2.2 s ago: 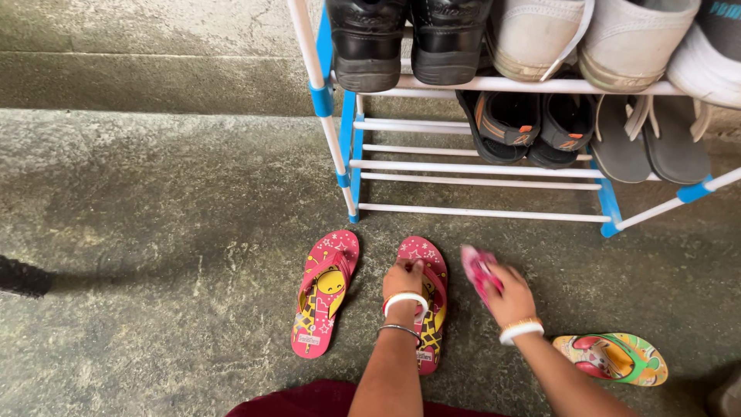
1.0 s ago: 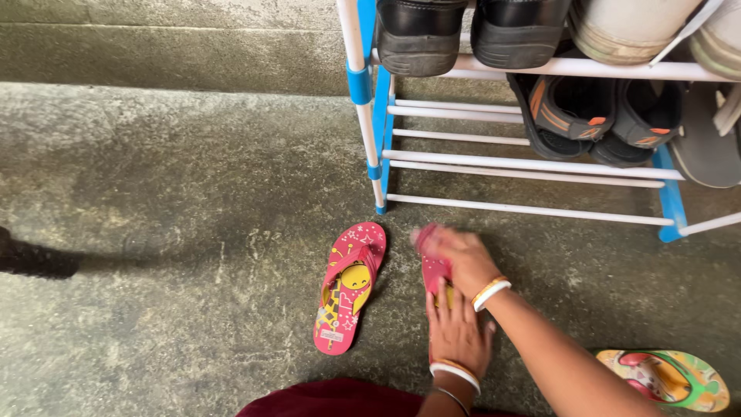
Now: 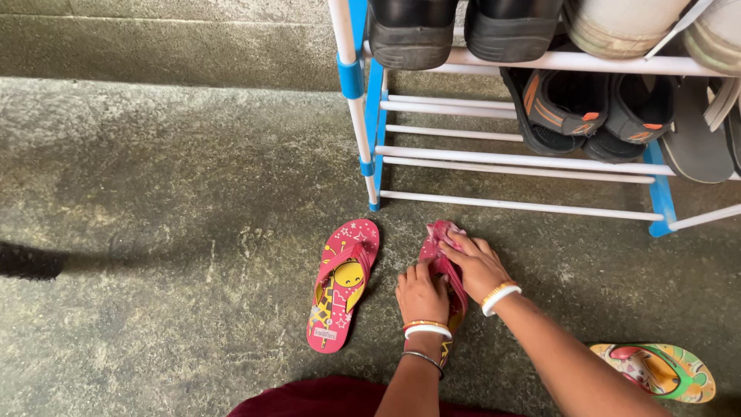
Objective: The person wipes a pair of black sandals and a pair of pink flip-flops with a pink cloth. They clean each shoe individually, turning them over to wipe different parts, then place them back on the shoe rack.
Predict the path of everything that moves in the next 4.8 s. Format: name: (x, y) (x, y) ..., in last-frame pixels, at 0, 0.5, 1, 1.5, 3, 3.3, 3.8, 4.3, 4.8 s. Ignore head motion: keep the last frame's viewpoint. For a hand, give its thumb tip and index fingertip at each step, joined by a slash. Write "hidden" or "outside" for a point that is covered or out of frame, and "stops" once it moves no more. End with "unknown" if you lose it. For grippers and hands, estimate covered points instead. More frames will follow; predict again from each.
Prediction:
pink flip-flop: (447, 295) (441, 298) (450, 289) (576, 293) hidden outside outside outside outside
pink cloth: (442, 240) (465, 249) (513, 253) (662, 166) hidden outside outside outside outside
left hand: (444, 279)/(428, 262) (443, 264)/(430, 261) (447, 248)/(449, 260) (551, 219)/(558, 204) unknown
right hand: (466, 265)/(443, 245) (484, 263)/(458, 250) (527, 258)/(514, 239) outside/(658, 188) unknown

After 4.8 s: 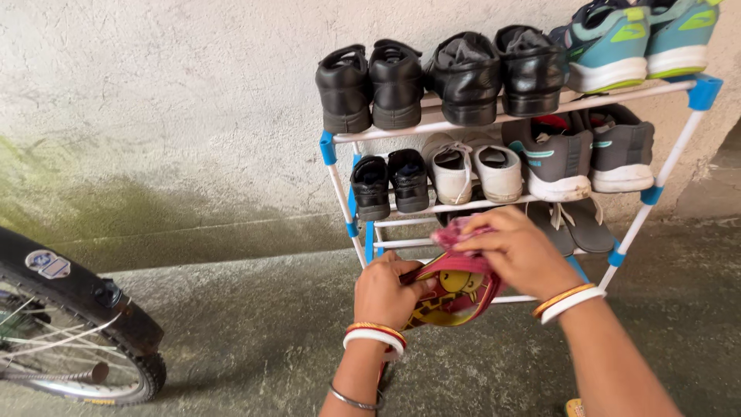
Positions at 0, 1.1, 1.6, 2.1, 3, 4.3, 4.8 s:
pink flip-flop: (449, 287) (461, 270) (454, 255) (425, 280) (423, 263) (380, 250) (403, 282)
pink cloth: (459, 235) (502, 209) (494, 209) (526, 195) (415, 245) (405, 269) (445, 250)
left hand: (431, 286)/(420, 268) (430, 274)/(421, 260) (432, 253)/(433, 267) (443, 251)/(455, 254) (369, 253)/(421, 230) (338, 250)/(394, 224) (408, 251)/(429, 261)
right hand: (486, 249)/(462, 246) (503, 218)/(502, 193) (503, 222)/(498, 199) (525, 204)/(532, 180) (429, 267)/(414, 235) (425, 296)/(400, 260) (460, 274)/(441, 239)

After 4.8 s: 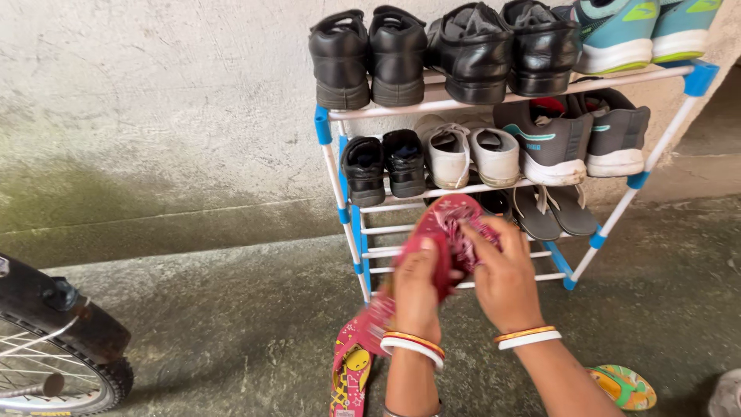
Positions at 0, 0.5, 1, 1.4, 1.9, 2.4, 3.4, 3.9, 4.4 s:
pink flip-flop: (419, 272) (416, 264) (423, 271) (432, 271) (431, 260) (439, 252) (472, 276) (460, 270) (441, 253)
pink cloth: (467, 236) (478, 224) (496, 212) (507, 212) (497, 216) (509, 211) (470, 236) (456, 239) (460, 232)
left hand: (425, 238)/(446, 248) (403, 240)/(426, 246) (420, 237)/(444, 250) (443, 240)/(457, 255) (473, 254)/(462, 268) (463, 251)/(453, 276) (472, 273)/(462, 268) (431, 246)/(458, 247) (398, 234)/(445, 219)
right hand: (483, 263)/(463, 225) (492, 251)/(475, 217) (502, 239)/(495, 207) (505, 226)/(503, 200) (517, 239)/(492, 206) (531, 237)/(506, 201) (498, 253)/(463, 231) (477, 257)/(462, 220) (479, 252)/(470, 217)

